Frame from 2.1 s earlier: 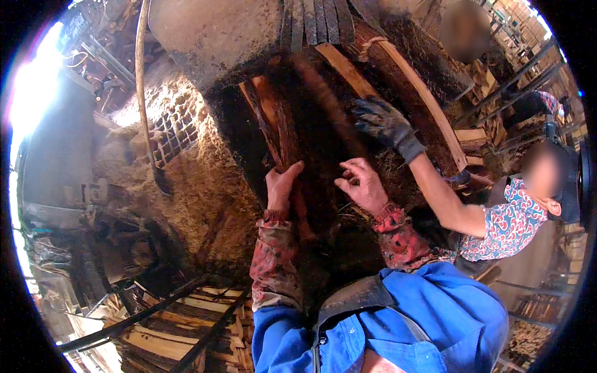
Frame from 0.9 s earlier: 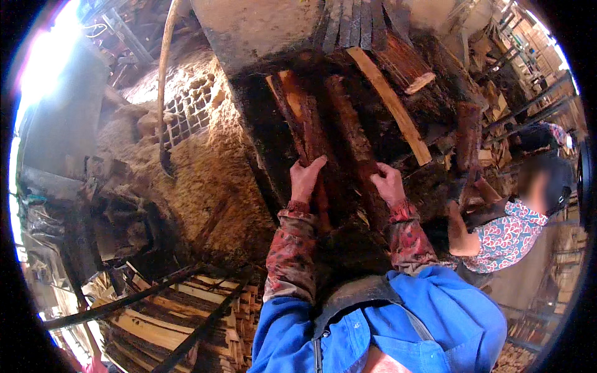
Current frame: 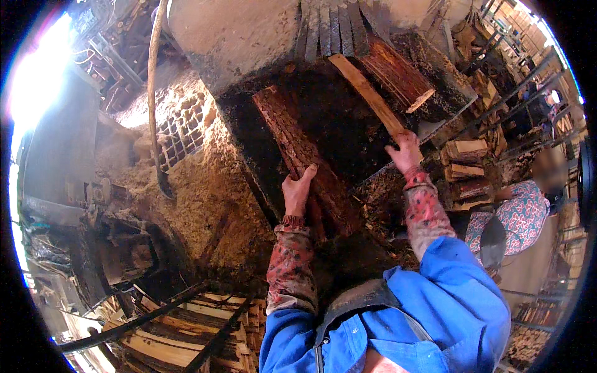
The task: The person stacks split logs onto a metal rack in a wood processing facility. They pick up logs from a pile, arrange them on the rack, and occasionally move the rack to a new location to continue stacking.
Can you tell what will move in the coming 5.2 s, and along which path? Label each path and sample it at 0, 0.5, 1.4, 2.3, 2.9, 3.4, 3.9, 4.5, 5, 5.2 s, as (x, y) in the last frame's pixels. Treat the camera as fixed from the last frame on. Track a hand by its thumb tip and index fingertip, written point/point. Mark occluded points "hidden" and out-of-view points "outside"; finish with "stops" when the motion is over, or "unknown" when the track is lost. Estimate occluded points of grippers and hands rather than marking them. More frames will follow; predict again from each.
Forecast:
wide rough bark slab: (306, 157) (309, 152) (298, 138) (297, 131) (294, 124) (293, 121) (290, 118) hidden hidden hidden
narrow pale wood strip: (371, 97) (367, 108) (314, 99) (318, 84) (318, 84) hidden hidden hidden hidden hidden
narrow dark bark slab: hidden hidden (344, 94) (342, 105) (332, 111) (322, 108) (322, 108) hidden hidden hidden
pale-faced slab with yellow scar: hidden hidden hidden hidden (317, 76) (317, 76) (309, 65) (290, 136) (272, 156) (257, 147)
left hand: (313, 166)/(305, 168) (313, 159)/(306, 166) (308, 146)/(297, 155) (307, 142)/(298, 149) (307, 135)/(298, 143) (307, 132)/(299, 143) (306, 134)/(296, 140) (294, 153)/(293, 156) (272, 175)/(272, 177) (263, 172)/(263, 171)
right hand: (387, 147)/(397, 134) (377, 170)/(386, 156) (359, 186)/(356, 175) (372, 169)/(375, 140) (364, 164)/(366, 139) (352, 150)/(354, 132) (364, 112)/(365, 102) (328, 185)/(336, 160) (286, 215)/(305, 190) (274, 214)/(291, 189)

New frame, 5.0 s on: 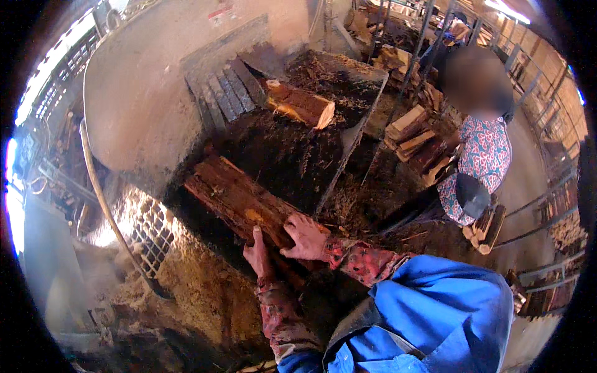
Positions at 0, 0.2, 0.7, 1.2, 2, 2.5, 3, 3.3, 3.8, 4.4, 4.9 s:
pale-faced slab with yellow scar: (247, 213) (233, 212) (230, 194) (233, 191) (231, 188) (235, 186) (238, 185) (238, 193) (236, 203) (229, 217) (231, 219)
reddish bark slab: hidden hidden hidden (266, 116) (251, 111) (252, 160) (261, 184) stops
dark bark slab with pale knot: hidden hidden hidden hidden (296, 107) (296, 107) (281, 131) (285, 135) (257, 172) (243, 191) (242, 194)
left hand: (256, 228)/(257, 231) (248, 230)/(247, 230) (247, 214)/(242, 219) (251, 211)/(251, 215) (248, 198)/(244, 205) (251, 195)/(248, 203) (249, 195)/(246, 207) (250, 202)/(247, 213) (248, 216)/(247, 220) (245, 237)/(242, 237) (251, 233)/(249, 239)
right hand: (282, 253)/(287, 227) (273, 257)/(276, 232) (267, 239)/(271, 214) (274, 235)/(277, 210) (269, 155)/(271, 141) (287, 180)/(286, 165) (312, 173)/(309, 153) (323, 181)/(318, 153) (304, 209)/(297, 187) (280, 239)/(281, 212) (286, 237)/(285, 211)

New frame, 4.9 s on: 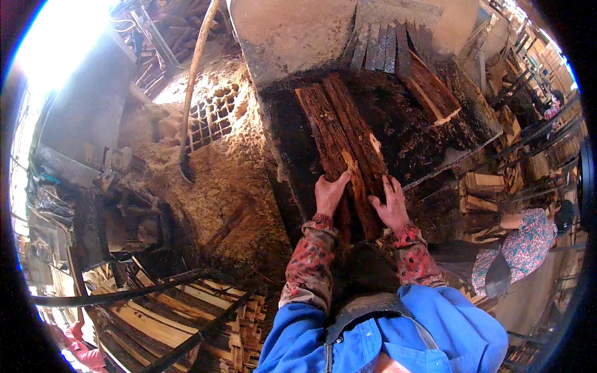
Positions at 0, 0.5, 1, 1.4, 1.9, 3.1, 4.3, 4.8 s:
pale-faced slab with yellow scar: (334, 149) (341, 145) (340, 148) (341, 146) (341, 143) (321, 130) stops
dark bark slab with pale knot: (360, 136) (370, 127) (376, 128) (380, 123) (380, 123) hidden hidden hidden
broad brown bark slab: hidden hidden (401, 122) (399, 119) (402, 118) (372, 131) (357, 154) (357, 139)
left hand: (345, 173)/(333, 177) (356, 162)/(341, 166) (358, 162)/(350, 162) (358, 159)/(353, 160) (363, 154)/(352, 154) (360, 157)/(350, 162) (346, 180)/(336, 183) (345, 167)/(335, 171)
right hand: (372, 197)/(386, 176) (382, 186)/(395, 163) (384, 187)/(397, 164) (410, 173)/(421, 159) (417, 152)/(422, 142) (383, 197)/(398, 162) (361, 222)/(378, 190) (365, 205)/(381, 174)

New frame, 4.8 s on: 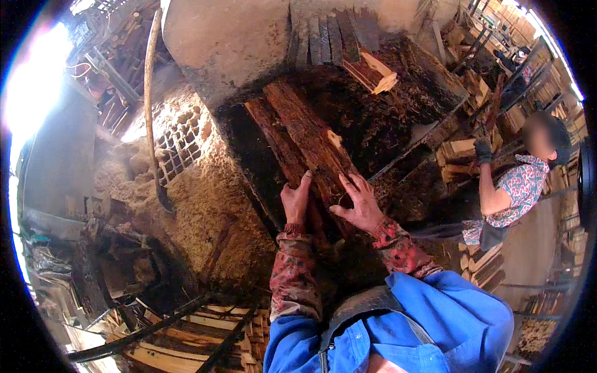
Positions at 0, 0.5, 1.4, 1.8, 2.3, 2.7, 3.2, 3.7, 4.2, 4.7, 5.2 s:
bark slab with orange patches: hidden (352, 98) (339, 94) (345, 95) (325, 109) (316, 116) (318, 128) (317, 133) (314, 144) (313, 147) (310, 147)
left hand: (307, 174)/(299, 179) (310, 170)/(306, 174) (311, 164)/(300, 170) (310, 158)/(296, 166) (313, 146)/(305, 156) (306, 142)/(307, 152) (305, 150)/(296, 165) (306, 154)/(304, 171) (302, 165)/(291, 179) (302, 166)/(300, 183) (299, 168)/(292, 181)
right hand: (333, 209)/(343, 174) (337, 208)/(348, 172) (383, 140)/(386, 122) (387, 144)/(391, 143) (360, 175)/(365, 162) (350, 179)/(353, 147) (347, 197)/(345, 167) (347, 201)/(343, 174) (346, 211)/(343, 184) (344, 212)/(340, 187) (343, 212)/(339, 187)

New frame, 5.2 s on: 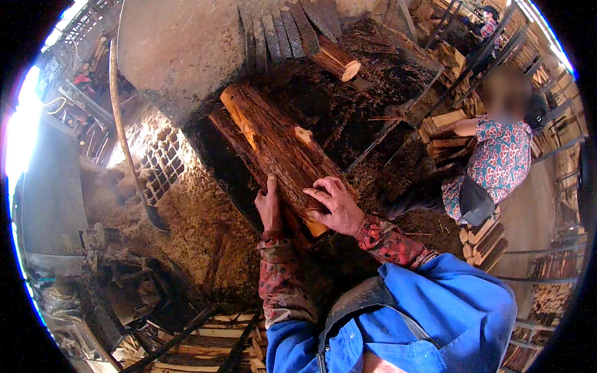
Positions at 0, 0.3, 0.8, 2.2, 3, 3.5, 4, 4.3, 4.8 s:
bark slab with orange patches: (276, 156) (277, 155) (277, 154) (278, 153) (277, 150) (275, 147) (275, 150) (277, 154) (263, 185)
brown bark slab: hidden hidden hidden (325, 91) (295, 103) (299, 103) (307, 130) stops
short pale tapered wood piece: hidden hidden hidden hidden hidden (334, 64) (334, 64) (334, 64) (346, 133)
left hand: (271, 175)/(269, 187) (271, 175)/(272, 185) (269, 174)/(275, 185) (272, 172)/(271, 184) (271, 168)/(269, 178) (270, 162)/(265, 178) (271, 165)/(267, 178) (274, 172)/(268, 183) (257, 207)/(254, 213)
right hand: (316, 212)/(307, 189) (317, 212)/(307, 190) (315, 213)/(307, 189) (314, 209)/(308, 188) (341, 150)/(330, 134) (341, 142)/(333, 125) (344, 182)/(341, 167) (369, 128)/(373, 115) (364, 143)/(369, 127)

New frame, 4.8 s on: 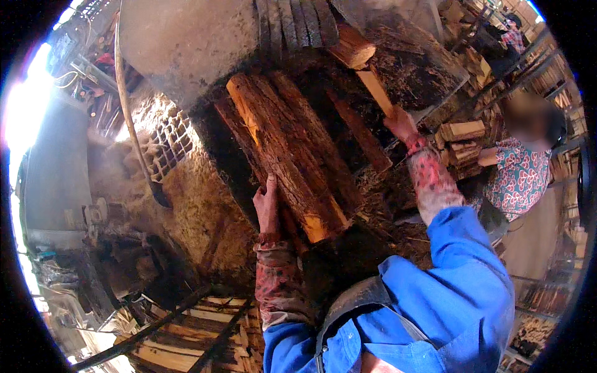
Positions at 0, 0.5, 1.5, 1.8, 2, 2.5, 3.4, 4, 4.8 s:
bark slab with orange patches: (279, 154) (281, 158) (275, 123) (277, 127) (278, 124) (275, 118) (273, 114) (275, 109) (280, 109)
short pale tapered wood piece: (377, 91) (364, 132) (271, 71) (269, 70) (271, 68) (282, 69) stops
thin reddish bark strip: hidden hidden hidden hidden hidden hidden hidden (328, 50) (328, 75)
left hand: (272, 175)/(267, 186) (272, 178)/(266, 186) (268, 140)/(273, 153) (269, 146)/(271, 158) (270, 142)/(273, 152) (268, 136)/(267, 150) (267, 130)/(270, 142) (269, 122)/(269, 137) (274, 120)/(265, 140)
right hand: (384, 122)/(390, 108) (371, 161)/(380, 141) (291, 106)/(295, 88) (289, 102)/(290, 89) (288, 98)/(287, 86) (300, 127)/(300, 110) (297, 114)/(300, 101) (305, 105)/(303, 92) (366, 113)/(366, 99)

